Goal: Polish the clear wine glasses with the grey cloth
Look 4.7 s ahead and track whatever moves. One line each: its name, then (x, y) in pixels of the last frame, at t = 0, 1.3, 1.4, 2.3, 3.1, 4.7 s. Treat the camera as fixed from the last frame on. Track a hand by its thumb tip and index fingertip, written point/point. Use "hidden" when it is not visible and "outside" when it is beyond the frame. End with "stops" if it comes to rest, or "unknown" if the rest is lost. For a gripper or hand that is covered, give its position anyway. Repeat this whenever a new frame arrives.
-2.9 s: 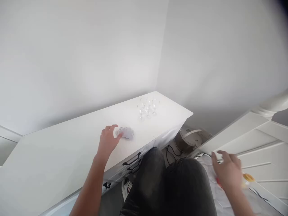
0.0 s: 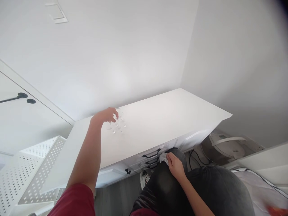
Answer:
grey cloth: (163, 158) (163, 163) (163, 163) (163, 161) (170, 119) (157, 121)
clear wine glass: hidden (110, 127) (110, 127) (120, 130) (151, 113) (151, 117)
bunch of clear wine glasses: (116, 122) (102, 122) stops
left hand: (116, 122)/(117, 119) (110, 135)/(107, 129) (110, 136)/(108, 129) (119, 130)/(121, 131) (150, 110)/(151, 108) (155, 114)/(156, 115)
right hand: (167, 156)/(167, 160) (163, 172)/(163, 167) (164, 174)/(163, 167) (167, 159)/(166, 162) (170, 117)/(172, 117) (157, 128)/(153, 116)

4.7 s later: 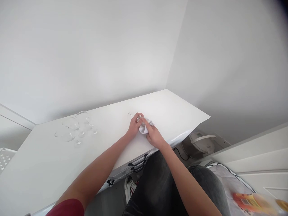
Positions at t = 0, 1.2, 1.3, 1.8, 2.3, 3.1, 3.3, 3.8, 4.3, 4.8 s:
grey cloth: (145, 125) (158, 124) (160, 124) (160, 125) (161, 126) (166, 118) (160, 114) (152, 113) (151, 116) (145, 118)
clear wine glass: (139, 120) (154, 123) (155, 124) (154, 124) (156, 125) (153, 120) (151, 114) (146, 113) (150, 120) (145, 114)
left hand: (143, 117)/(144, 118) (151, 127)/(149, 129) (151, 128)/(149, 132) (149, 127)/(146, 132) (150, 127)/(149, 131) (147, 122)/(147, 126) (145, 121)/(146, 125) (143, 117)/(138, 125) (147, 124)/(144, 130) (143, 119)/(144, 122)

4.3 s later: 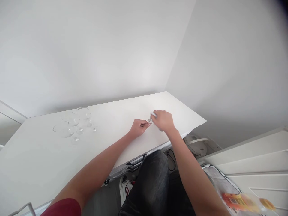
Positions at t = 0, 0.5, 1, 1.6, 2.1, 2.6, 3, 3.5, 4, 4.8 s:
grey cloth: (153, 116) (148, 117) (144, 125) (144, 128) (142, 130) (146, 120) (144, 124) (150, 117) (150, 120) (148, 122)
clear wine glass: (153, 119) (148, 114) (145, 118) (142, 115) (142, 115) (140, 113) (140, 113) (142, 114) (143, 115) (140, 114)
left hand: (150, 123)/(145, 129) (146, 118)/(146, 122) (143, 114)/(146, 113) (141, 113)/(143, 111) (140, 113)/(144, 112) (140, 113)/(142, 110) (140, 113)/(141, 109) (145, 120)/(141, 110) (145, 119)/(144, 113) (138, 113)/(141, 109)
right hand: (151, 115)/(153, 118) (152, 115)/(147, 114) (145, 119)/(146, 119) (145, 120)/(146, 122) (143, 122)/(145, 123) (143, 122)/(146, 121) (146, 121)/(149, 119) (151, 116)/(151, 115) (151, 117)/(150, 117) (148, 119)/(148, 120)

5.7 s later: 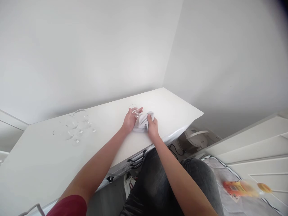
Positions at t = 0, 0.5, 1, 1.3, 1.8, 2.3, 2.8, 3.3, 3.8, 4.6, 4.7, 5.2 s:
grey cloth: (144, 121) (129, 111) (137, 111) (142, 108) (145, 108) (141, 108) (142, 108) (142, 109) (130, 116) (131, 115) (135, 114) (156, 109)
clear wine glass: (135, 113) (129, 112) (135, 115) (137, 113) (141, 112) (137, 111) (138, 111) (130, 105) (126, 106) (128, 105) (133, 103) (158, 98)
left hand: (130, 107)/(137, 109) (126, 107)/(133, 107) (132, 108)/(131, 104) (141, 115)/(135, 107) (140, 115)/(139, 112) (141, 116)/(136, 115) (138, 116)/(135, 118) (132, 111)/(131, 110) (128, 113)/(128, 111) (128, 115)/(126, 110) (127, 115)/(124, 111) (133, 121)/(133, 121)
right hand: (148, 114)/(145, 116) (129, 108)/(129, 102) (134, 108)/(133, 108) (144, 103)/(144, 102) (149, 102)/(147, 102) (141, 106)/(139, 102) (144, 103)/(144, 101) (139, 109)/(138, 107) (132, 119)/(128, 117) (134, 119)/(131, 118) (137, 118)/(134, 116) (157, 113)/(156, 110)

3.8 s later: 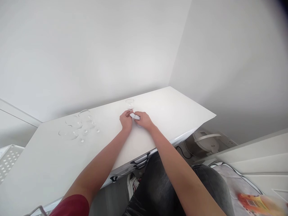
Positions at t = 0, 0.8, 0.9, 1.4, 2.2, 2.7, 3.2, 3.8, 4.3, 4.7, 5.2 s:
grey cloth: (135, 116) (136, 116) (140, 115) (161, 110) (154, 117) (89, 128) (134, 112) (147, 111) (143, 111) (145, 110) (142, 115)
clear wine glass: (130, 107) (133, 106) (138, 103) (164, 99) stops
clear wine glass: hidden hidden hidden (88, 120) (88, 120) (85, 119) (132, 103) (133, 110) (135, 110) (136, 109) (137, 113)
left hand: (133, 114)/(132, 112) (132, 115)/(130, 111) (131, 116)/(128, 112) (137, 122)/(138, 122) (137, 120)/(135, 119) (133, 117)/(130, 116) (131, 109)/(135, 111) (128, 107)/(132, 108) (137, 110)/(133, 106) (136, 109)/(132, 107) (136, 109)/(136, 109)
right hand: (137, 120)/(132, 118) (139, 120)/(135, 119) (142, 118)/(139, 116) (163, 114)/(162, 110) (155, 119)/(154, 118) (94, 131)/(85, 120) (131, 109)/(132, 112) (156, 102)/(150, 102) (147, 109)/(147, 110) (148, 107)/(150, 111) (141, 116)/(143, 104)

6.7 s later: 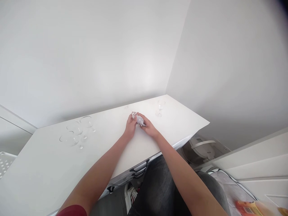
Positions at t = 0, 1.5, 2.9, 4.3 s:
grey cloth: (140, 121) (141, 121) (141, 122) (150, 114)
left hand: (136, 116)/(137, 114) (133, 115)/(135, 116) (136, 116)/(136, 118) (143, 122)/(141, 119)
right hand: (140, 127)/(136, 114) (143, 125)/(141, 112) (141, 121)/(139, 115) (151, 117)/(154, 109)

